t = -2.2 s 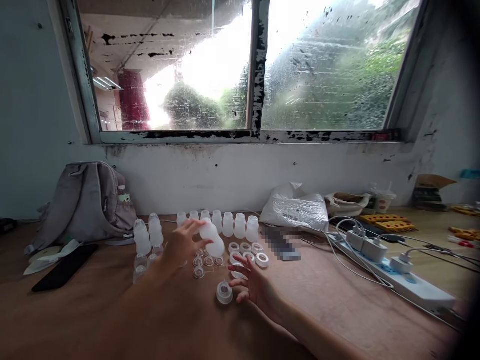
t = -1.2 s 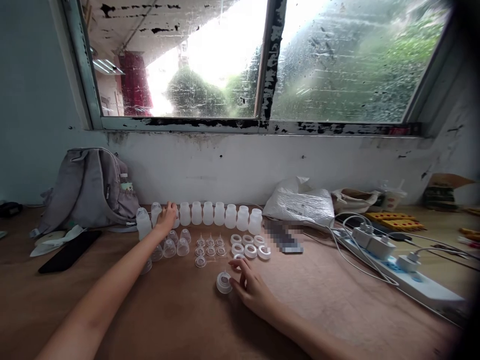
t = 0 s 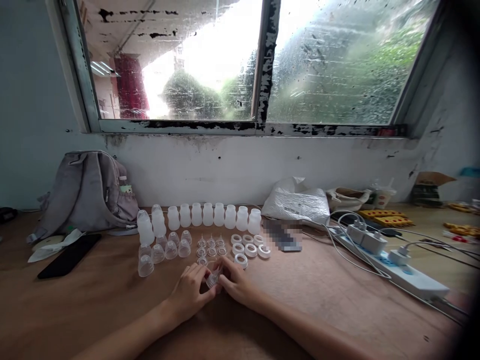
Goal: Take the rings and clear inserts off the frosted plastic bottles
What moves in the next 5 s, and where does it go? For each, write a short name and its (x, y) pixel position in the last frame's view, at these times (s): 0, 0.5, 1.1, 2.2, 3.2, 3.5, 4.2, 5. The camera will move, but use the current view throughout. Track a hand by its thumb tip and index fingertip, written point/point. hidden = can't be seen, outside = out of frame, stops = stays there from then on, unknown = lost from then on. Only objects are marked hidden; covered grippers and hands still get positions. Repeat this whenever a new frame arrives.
frosted plastic bottle: (159, 225) (159, 225) (159, 225) (159, 225) (159, 225) (159, 225) (160, 216) (242, 290)
white plastic screw ring: (212, 282) (216, 280) (195, 254) (206, 266) (256, 262) stops
white plastic screw ring: (157, 214) (157, 214) (157, 214) (157, 214) (157, 214) (157, 214) (180, 241) (218, 288)
clear silicone nipple insert: (215, 278) (217, 275) (215, 265) hidden (213, 261) stops
clear silicone nipple insert: (157, 208) (157, 208) (157, 208) (157, 208) (157, 208) (157, 208) (176, 237) (209, 289)
clear dome bottle cap: (157, 209) (157, 209) (157, 209) (157, 209) (157, 209) (157, 209) (156, 199) (207, 289)
left hand: (217, 285)/(213, 281) (212, 275)/(213, 287) (192, 250)/(196, 254) (210, 270)/(209, 259) (207, 261)/(210, 261) (208, 265)/(210, 265) (164, 199)/(156, 199) (205, 298)/(213, 279)
right hand: (225, 278)/(216, 273) (225, 278)/(218, 275) (219, 266)/(214, 260) (212, 277)/(210, 271) (254, 264)/(256, 263) (253, 263)/(254, 262) (255, 260)/(253, 262) (241, 302)/(231, 276)

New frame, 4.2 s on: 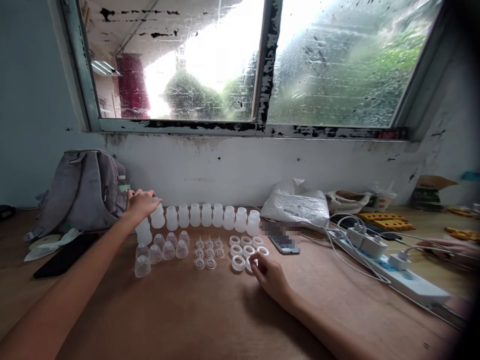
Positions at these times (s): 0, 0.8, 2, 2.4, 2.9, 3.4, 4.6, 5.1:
frosted plastic bottle: (157, 217) (239, 293) (241, 296) (242, 270) (240, 278) (237, 289) (228, 275) (239, 266)
white plastic screw ring: (177, 242) (214, 291) (218, 296) (223, 266) (221, 271) (217, 287) (212, 283) (217, 271)
clear silicone nipple insert: (173, 239) (205, 292) (210, 296) (217, 264) (215, 270) hidden hidden (209, 271)
clear dome bottle cap: (154, 199) (203, 291) (166, 322) (159, 274) (159, 266) stops
left hand: (162, 199)/(155, 199) (202, 300)/(210, 281) (145, 321)/(152, 309) (154, 285)/(155, 270) (163, 263)/(164, 254) (224, 300)/(219, 279) (216, 295)/(218, 283) (223, 285)/(214, 262)
right hand: (253, 262)/(251, 264) (238, 305)/(228, 279) (245, 304)/(234, 282) (242, 277)/(237, 262) (240, 284)/(234, 267) (236, 297)/(231, 278) (243, 271)/(235, 261) (248, 255)/(241, 255)

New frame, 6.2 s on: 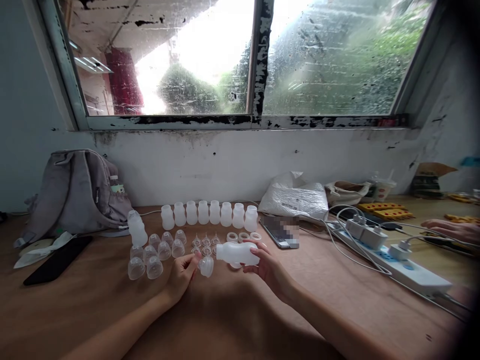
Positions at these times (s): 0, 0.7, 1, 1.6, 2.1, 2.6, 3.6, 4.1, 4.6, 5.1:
frosted plastic bottle: (239, 254) (235, 250) (226, 262) (168, 210) (156, 223) (155, 223) stops
white plastic screw ring: (206, 266) (216, 275) (216, 275) (216, 275) (216, 275) (216, 275) (204, 291) stops
clear silicone nipple insert: (203, 261) (216, 273) (216, 273) (216, 273) (216, 273) (216, 273) (213, 293) (210, 289) (208, 284) (210, 283)
left hand: (201, 256)/(193, 275) (211, 265)/(206, 258) (213, 257)/(209, 250) (170, 203)/(167, 202) (158, 212)/(156, 213) (159, 211)/(157, 207) (212, 298)/(206, 287) (209, 297)/(205, 288) (204, 298)/(206, 279) (202, 298)/(207, 284)
right hand: (253, 248)/(244, 242) (246, 266)/(248, 249) (237, 281)/(242, 259) (236, 283)/(235, 260) (235, 288)/(231, 268) (235, 290)/(230, 269) (224, 306)/(215, 291) (214, 296)/(213, 293) (217, 289)/(212, 281) (218, 286)/(212, 282)

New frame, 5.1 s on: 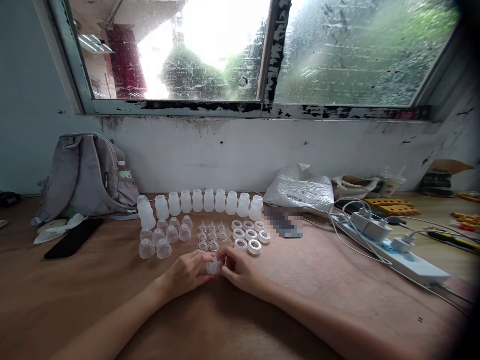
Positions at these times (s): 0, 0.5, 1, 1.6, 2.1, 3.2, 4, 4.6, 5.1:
frosted plastic bottle: (147, 217) (147, 217) (147, 217) (147, 217) (147, 217) (147, 217) (183, 208) (231, 258) (245, 240)
white plastic screw ring: (212, 268) (204, 263) (204, 263) (208, 262) (210, 266) (268, 249) stops
white plastic screw ring: (144, 206) (144, 206) (144, 206) (144, 206) (144, 206) (144, 206) (162, 207) (211, 265) (229, 241)
clear silicone nipple insert: (218, 263) (225, 247) stops
clear silicone nipple insert: (143, 200) (143, 200) (143, 200) (143, 200) (143, 200) (143, 200) (152, 206) (202, 269) (222, 241)
clear dome bottle cap: (143, 200) (143, 200) (143, 200) (143, 200) (143, 200) (143, 200) (149, 206) (200, 270) (180, 246)
left hand: (211, 276)/(215, 264) (205, 269)/(213, 257) (206, 270)/(214, 259) (210, 273)/(212, 255) (206, 262)/(208, 251) (198, 248)/(202, 242) (165, 211)/(157, 204) (206, 281)/(207, 264) (189, 252)/(186, 240)
right hand: (225, 267)/(220, 263) (231, 249)/(225, 244) (228, 247)/(223, 243) (228, 247)/(220, 236) (219, 274)/(213, 269) (261, 233)/(262, 233) (238, 244)/(238, 227) (241, 238)/(239, 245) (253, 225)/(250, 230)

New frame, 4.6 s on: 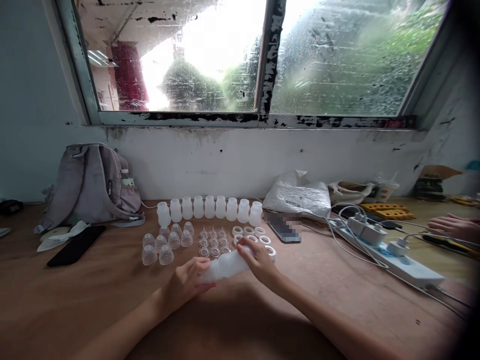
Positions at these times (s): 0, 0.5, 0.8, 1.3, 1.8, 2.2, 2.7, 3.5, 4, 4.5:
frosted plastic bottle: (233, 263) (245, 245) (245, 247) (228, 260) (224, 271) (224, 268) (228, 261) (229, 257) (229, 256) (234, 245)
white plastic screw ring: (213, 270) (230, 246) (229, 249) (209, 264) (203, 279) (202, 275) (205, 265) (207, 258) (204, 261) (201, 278)
clear silicone nipple insert: (205, 274) (223, 246) (223, 249) (202, 265) (197, 282) (194, 278) (197, 267) (200, 258) (196, 261) (201, 273)
clear dome bottle cap: (203, 274) (183, 251) stops
left hand: (209, 285)/(210, 269) (191, 257)/(188, 245) (187, 254)/(187, 244) (207, 276)/(207, 252) (210, 288)/(204, 278) (207, 280)/(199, 283) (205, 270)/(203, 272) (199, 259)/(201, 255) (194, 254)/(190, 277) (203, 266)/(198, 272)
right hand: (242, 243)/(240, 250) (253, 230)/(250, 235) (249, 233)/(248, 238) (238, 248)/(234, 250) (229, 261)/(227, 261) (231, 267)/(229, 257) (232, 267)/(233, 251) (233, 260)/(234, 247) (235, 254)/(233, 246) (248, 238)/(239, 245)

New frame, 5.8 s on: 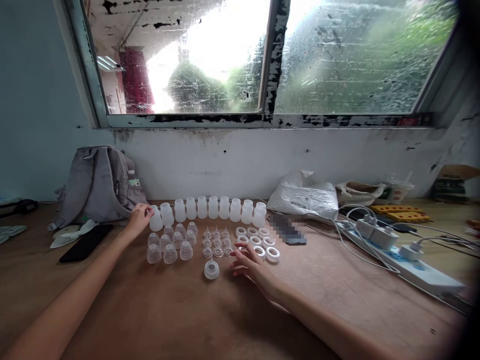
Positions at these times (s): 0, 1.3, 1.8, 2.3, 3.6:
white plastic screw ring: (211, 270) (216, 273) (219, 278) (221, 276) (281, 243)
clear silicone nipple insert: (211, 268) (216, 270) (218, 275) (214, 279) (212, 271)
left hand: (153, 212)/(152, 212) (219, 282)/(223, 267) (217, 287)/(221, 273) (216, 285)/(213, 278) (209, 271)/(214, 261)
right hand: (239, 251)/(235, 246) (226, 276)/(223, 268) (224, 286)/(220, 269) (223, 283)/(218, 268) (286, 248)/(279, 238)

